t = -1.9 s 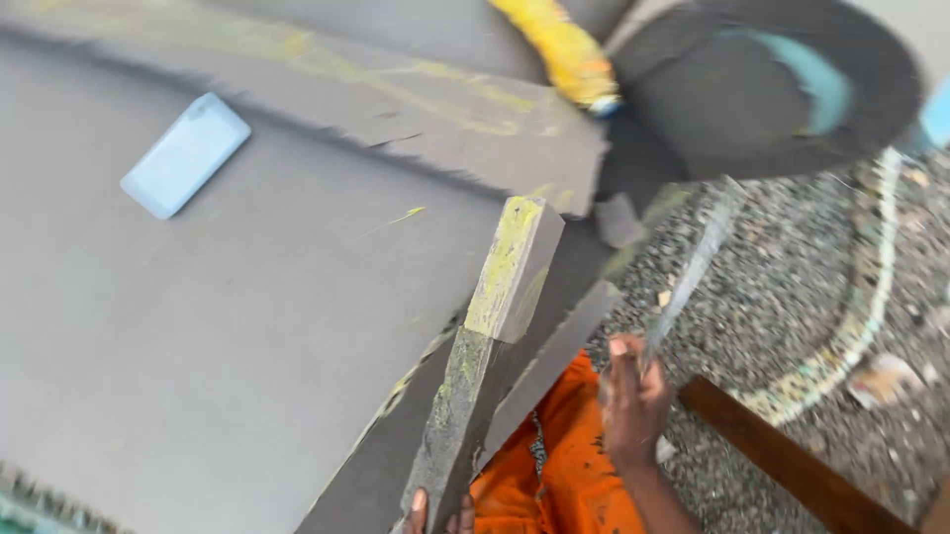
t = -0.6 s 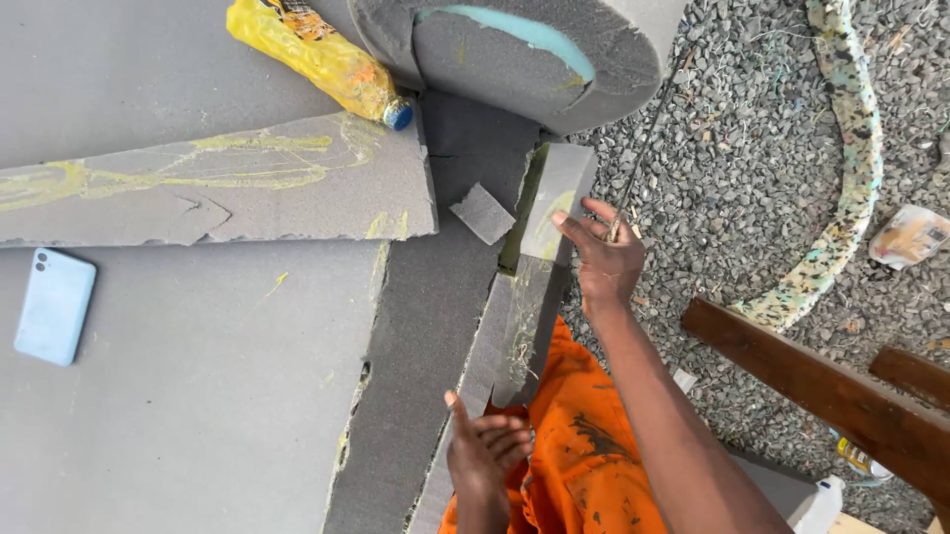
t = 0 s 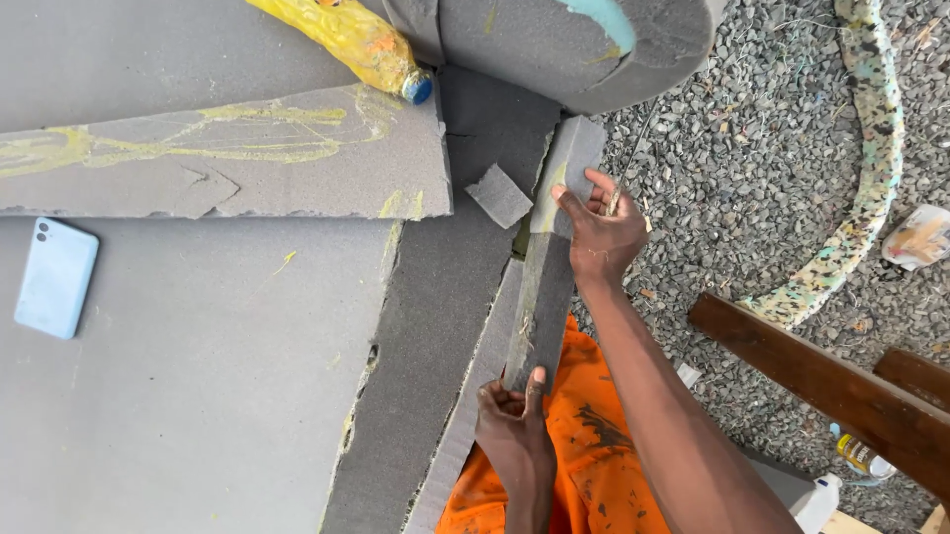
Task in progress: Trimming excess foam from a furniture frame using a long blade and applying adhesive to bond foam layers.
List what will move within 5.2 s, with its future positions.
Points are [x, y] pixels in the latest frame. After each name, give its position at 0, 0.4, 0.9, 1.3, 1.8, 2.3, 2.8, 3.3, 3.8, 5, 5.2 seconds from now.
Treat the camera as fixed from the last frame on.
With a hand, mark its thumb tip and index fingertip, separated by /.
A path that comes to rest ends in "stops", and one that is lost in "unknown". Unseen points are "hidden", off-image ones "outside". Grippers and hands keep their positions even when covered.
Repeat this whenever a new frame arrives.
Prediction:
long hacksaw blade: [632, 156] [618, 150] [657, 161] [605, 275] [563, 268] [547, 268] [524, 262] [531, 266] [541, 273] [657, 278] [651, 223]
dark grey foam block: [537, 326] [533, 316] [532, 307] [524, 305] [523, 309] [529, 301] [519, 286] [521, 286] [519, 287] [428, 340] [335, 357]
left hand: [536, 371]/[514, 391] [533, 354]/[515, 370] [528, 340]/[510, 357] [512, 348]/[493, 358] [515, 356]/[501, 366] [553, 301]/[563, 322] [537, 302]/[527, 297] [538, 307]/[534, 314] [535, 307]/[525, 301] [446, 360]/[445, 362] [388, 383]/[349, 366]
right hand: [559, 187]/[590, 172] [551, 181]/[582, 166] [620, 216]/[610, 207] [628, 302]/[628, 298] [614, 304]/[612, 291] [597, 301]/[600, 289] [598, 295]/[588, 280] [592, 308]/[594, 301] [611, 315]/[612, 313] [695, 332]/[696, 317] [608, 286]/[612, 275]

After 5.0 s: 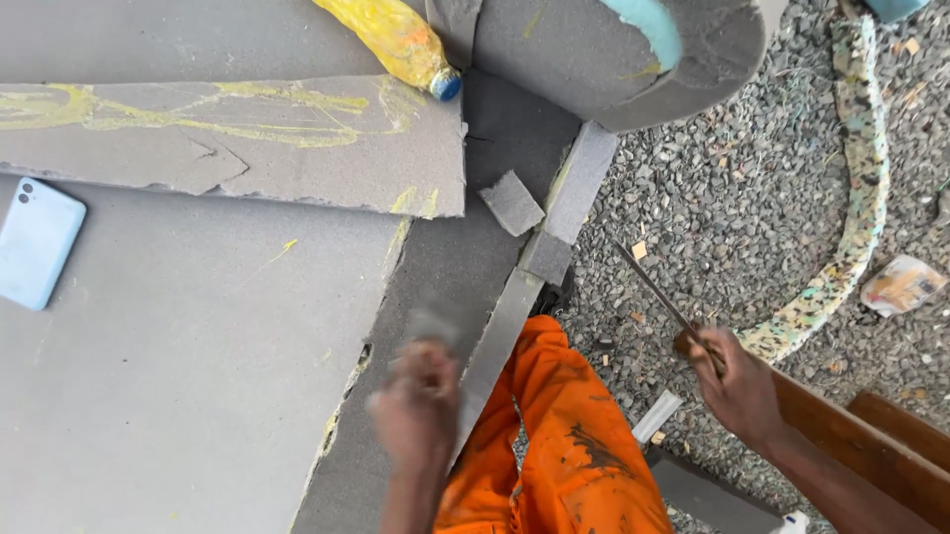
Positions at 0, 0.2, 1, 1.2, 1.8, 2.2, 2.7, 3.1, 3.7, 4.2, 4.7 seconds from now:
long hacksaw blade: [661, 297] [666, 238] [626, 180] [601, 180] [689, 217] [705, 156] [685, 153] [688, 213] [654, 156] [655, 158] [620, 223]
light grey glued foam strip: [579, 181] [579, 181] [582, 181] [592, 184] [610, 164] [606, 167] [603, 168] [616, 180] [590, 196] [589, 196] [588, 182]
dark grey foam block: [427, 338] [329, 347] [385, 357] stops
left hand: [445, 360]/[444, 363] [384, 379]/[345, 358] [550, 295]/[532, 277] [542, 275]/[539, 268] [586, 250]/[600, 215] [570, 252]/[586, 219] [568, 238]/[582, 209] [603, 211]/[640, 184] [599, 212]/[627, 167] [567, 239]/[618, 174] [561, 240]/[580, 248]
right hand: [696, 354]/[696, 339] [618, 297]/[621, 287] [543, 243]/[582, 233] [544, 242]/[577, 233] [618, 215]/[609, 222] [603, 173]/[617, 181] [605, 182]/[610, 190] [630, 224]/[624, 217] [613, 182]/[610, 166] [619, 188]/[616, 176] [572, 248]/[569, 241]

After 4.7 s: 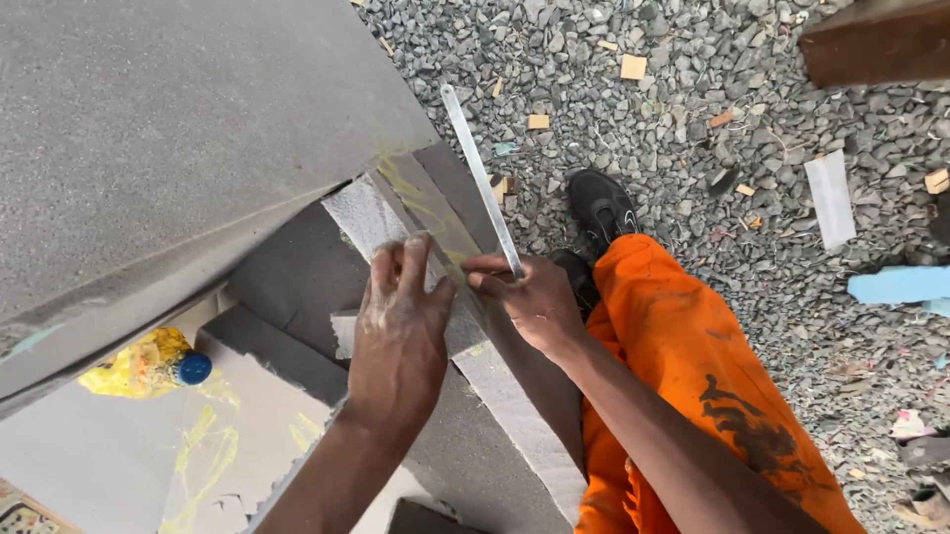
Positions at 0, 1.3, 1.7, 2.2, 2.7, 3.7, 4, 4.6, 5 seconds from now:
long hacksaw blade: [484, 185] [468, 210] [456, 214] [461, 151] [434, 140] [449, 121] [384, 123] [468, 157] [440, 242]
light grey glued foam strip: [383, 230] [391, 235] [391, 236] [385, 240] [379, 233] [378, 220] [373, 218] [365, 245] [361, 272]
left hand: [417, 319]/[454, 287] [438, 316]/[449, 290] [430, 325]/[458, 288] [438, 333]/[454, 302] [428, 332]/[439, 307] [469, 314]/[412, 226] [463, 315]/[379, 214] [454, 332]/[380, 264] [359, 297]/[332, 287]
right hand: [463, 280]/[461, 267] [467, 322]/[467, 268] [468, 329]/[472, 268] [451, 246]/[450, 229] [423, 243]/[425, 230] [448, 194]/[436, 171] [393, 199]/[379, 184] [496, 219]/[479, 222] [491, 316]/[494, 336]

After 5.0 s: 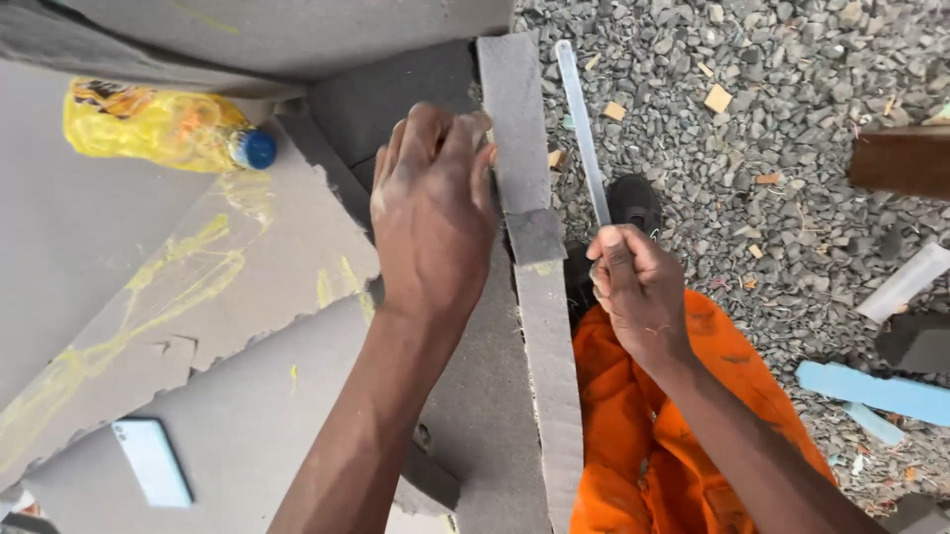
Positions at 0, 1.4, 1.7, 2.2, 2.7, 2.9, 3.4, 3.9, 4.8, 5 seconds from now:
long hacksaw blade: [585, 141] [571, 145] [567, 153] [561, 147] [563, 151] [563, 173] [571, 178] [571, 133] [517, 75] [533, 91]
light grey glued foam strip: [517, 126] [547, 151] [554, 154] [549, 151] [565, 145] [563, 146] [557, 135] [550, 130] [545, 117] [531, 127]
thin grey foam shaving: hidden hidden hidden hidden hidden hidden [519, 84] [498, 76] [491, 80] [480, 87]
left hand: [495, 154]/[477, 129] [526, 59]/[502, 44] [524, 57]/[505, 45] [509, 69]/[489, 44] [521, 71]/[509, 56] [524, 72]/[504, 59] [502, 86]/[484, 67] [498, 93]/[480, 79] [500, 110]/[485, 89] [496, 132]/[474, 99]
right hand: [605, 237]/[589, 263] [597, 229]/[583, 260] [598, 241]/[581, 261] [598, 235]/[581, 249] [598, 233]/[582, 256] [599, 243]/[581, 258] [630, 253]/[609, 273] [642, 193]/[631, 208] [623, 71]/[613, 82] [644, 92]/[628, 94]

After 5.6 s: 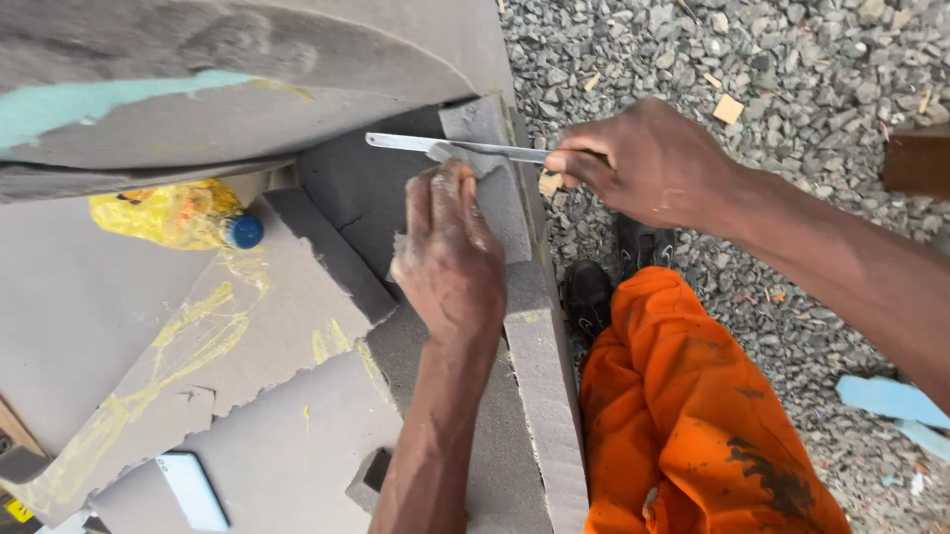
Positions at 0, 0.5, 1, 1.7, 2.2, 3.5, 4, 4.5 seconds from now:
long hacksaw blade: [468, 148] [464, 161] [480, 172] [548, 248] [515, 232] [553, 337] [621, 345] [608, 231]
thin grey foam shaving: [463, 159] [449, 179] [459, 196] [449, 210] [446, 227] [427, 270] [419, 406] [310, 375]
left hand: [460, 191]/[449, 166] [439, 206]/[444, 200] [428, 230]/[429, 223] [402, 235]/[406, 222] [379, 245]/[383, 235] [320, 303]/[332, 291] [271, 448]/[282, 445] [378, 438]/[345, 391]
right hand: [564, 163]/[565, 169] [565, 197]/[578, 227] [571, 227]/[572, 239] [598, 292]/[595, 315] [576, 300]/[580, 333] [595, 390]/[595, 420] [634, 421]/[652, 458] [553, 313]/[572, 332]

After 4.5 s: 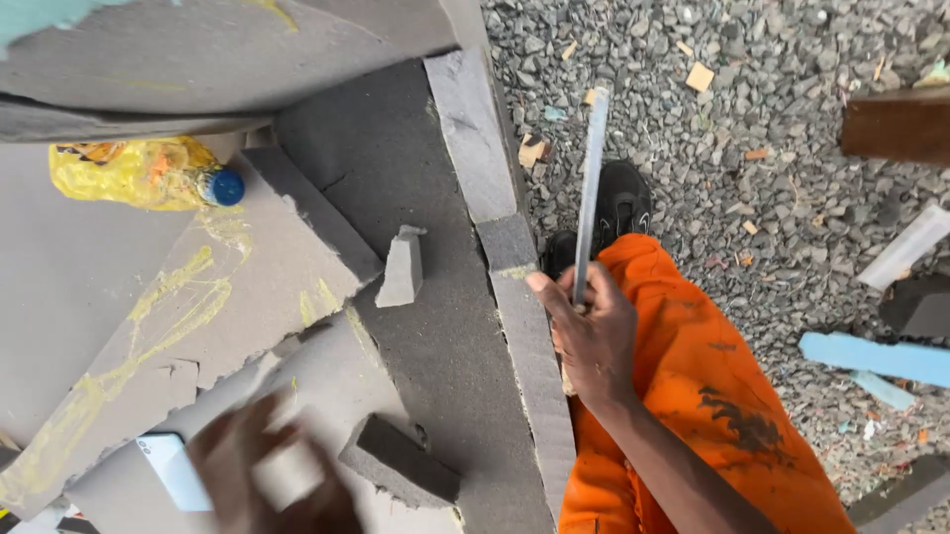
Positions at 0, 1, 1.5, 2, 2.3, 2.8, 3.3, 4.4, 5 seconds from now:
long hacksaw blade: [589, 200] [554, 206] [627, 122] [535, 59] [538, 49] [568, 43] outside [606, 234] [619, 243]
light grey glued foam strip: [472, 136] [476, 129] [493, 107] [468, 116] [470, 108] [485, 96] [491, 128] [486, 122] [488, 138]
left hand: [370, 406]/[336, 361] [515, 232]/[487, 206] [535, 145]/[488, 151] [510, 155]/[487, 142] [508, 153]/[486, 150] [532, 131]/[508, 93] [497, 150]/[490, 61] [492, 246]/[498, 121] [565, 498]/[559, 520]
right hand: [537, 282]/[556, 300] [510, 274]/[530, 288] [588, 188]/[582, 216] [503, 121]/[507, 116] [506, 113]/[509, 112] [536, 89]/[522, 86] [502, 76]/[489, 74] [601, 257]/[576, 285] [645, 316]/[634, 363]

